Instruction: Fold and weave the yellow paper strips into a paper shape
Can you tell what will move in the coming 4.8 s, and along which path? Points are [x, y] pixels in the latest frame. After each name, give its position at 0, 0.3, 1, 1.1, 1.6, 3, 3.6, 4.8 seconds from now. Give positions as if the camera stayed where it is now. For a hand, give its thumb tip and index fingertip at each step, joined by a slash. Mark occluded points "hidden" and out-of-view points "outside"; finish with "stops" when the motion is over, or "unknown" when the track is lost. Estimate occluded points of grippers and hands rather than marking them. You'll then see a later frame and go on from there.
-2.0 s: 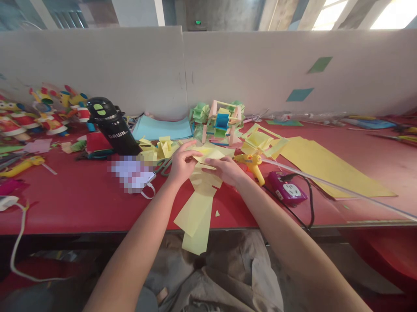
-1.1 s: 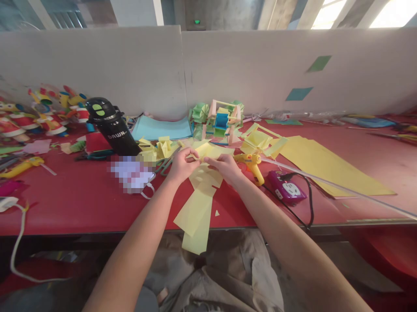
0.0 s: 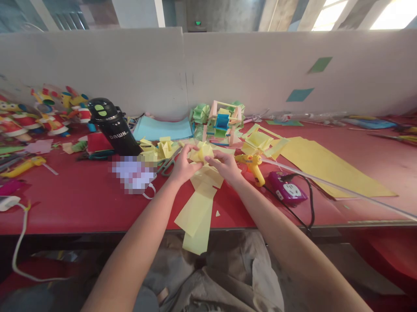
left hand: [204, 164]/[197, 149] [203, 162]/[200, 150] [201, 162]/[202, 150] [202, 163]/[204, 152] [208, 166]/[202, 151] [209, 157]/[205, 160] [199, 151]/[199, 156] [194, 149]/[192, 156]

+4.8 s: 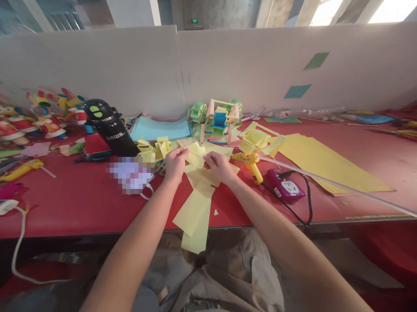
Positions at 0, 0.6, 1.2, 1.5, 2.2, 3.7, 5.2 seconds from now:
left hand: [191, 148]/[190, 155] [195, 150]/[194, 156] [202, 155]/[198, 156] [205, 156]/[197, 159] [206, 159]/[202, 157] [204, 159]/[200, 160] [202, 157]/[197, 148]
right hand: [203, 155]/[207, 164] [202, 156]/[214, 164] [202, 155]/[208, 161] [204, 155]/[209, 160] [207, 152]/[210, 159] [204, 158]/[201, 156] [203, 155]/[208, 159]

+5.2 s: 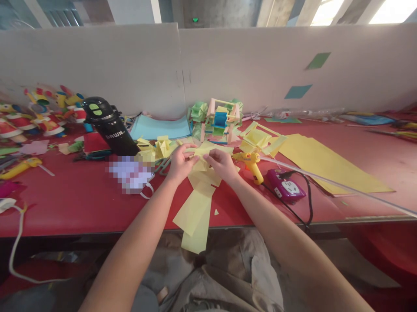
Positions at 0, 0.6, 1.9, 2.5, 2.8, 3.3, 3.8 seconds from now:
left hand: [203, 156]/[197, 147] [204, 156]/[197, 152] [203, 156]/[193, 150] [204, 159]/[201, 151] [202, 157]/[200, 150] [202, 156]/[199, 148] [203, 157]/[201, 156]
right hand: [203, 154]/[209, 159] [201, 158]/[211, 162] [206, 154]/[214, 153] [202, 158]/[202, 153] [202, 157]/[202, 151] [204, 156]/[203, 150] [203, 157]/[203, 158]

